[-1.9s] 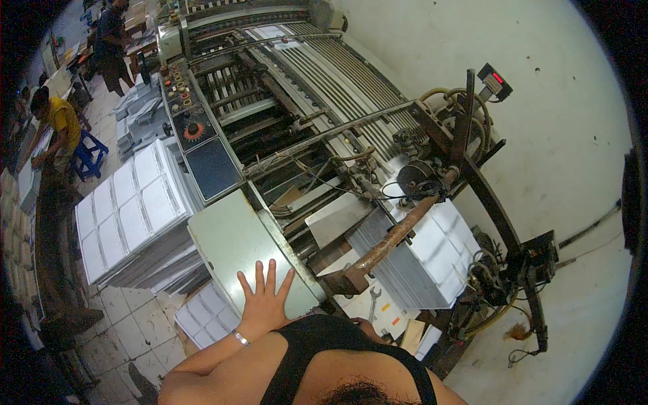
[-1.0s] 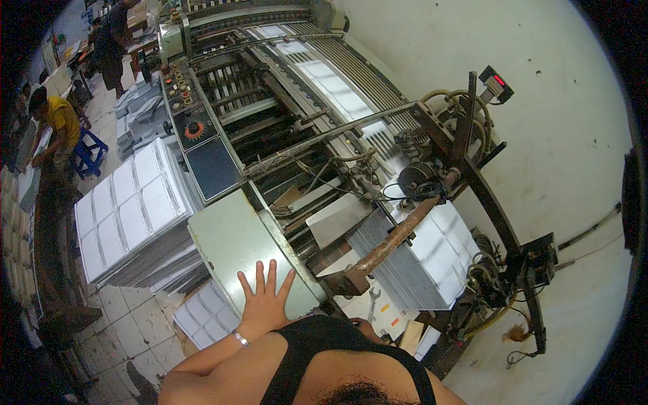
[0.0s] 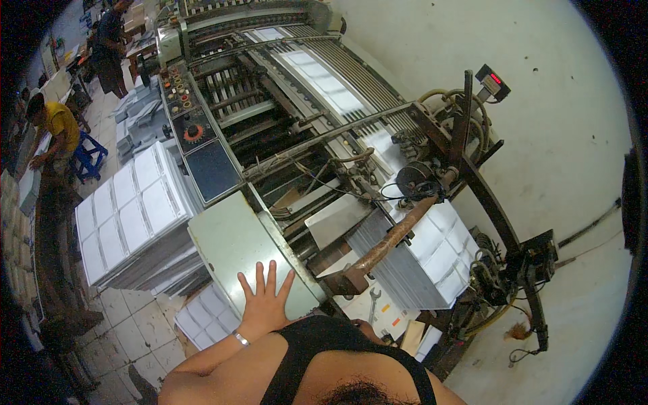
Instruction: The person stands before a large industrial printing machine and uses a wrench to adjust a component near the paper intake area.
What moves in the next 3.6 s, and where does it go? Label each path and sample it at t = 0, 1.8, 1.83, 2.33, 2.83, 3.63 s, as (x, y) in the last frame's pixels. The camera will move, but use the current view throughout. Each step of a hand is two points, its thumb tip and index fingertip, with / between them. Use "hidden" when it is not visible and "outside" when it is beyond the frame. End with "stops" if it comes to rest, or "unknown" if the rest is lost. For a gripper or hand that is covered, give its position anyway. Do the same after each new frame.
right hand: (345, 327)/(349, 323) (334, 335)/(334, 329) (332, 336)/(332, 330) (342, 349)/(342, 344) (353, 370)/(353, 364) (341, 381)/(343, 376)

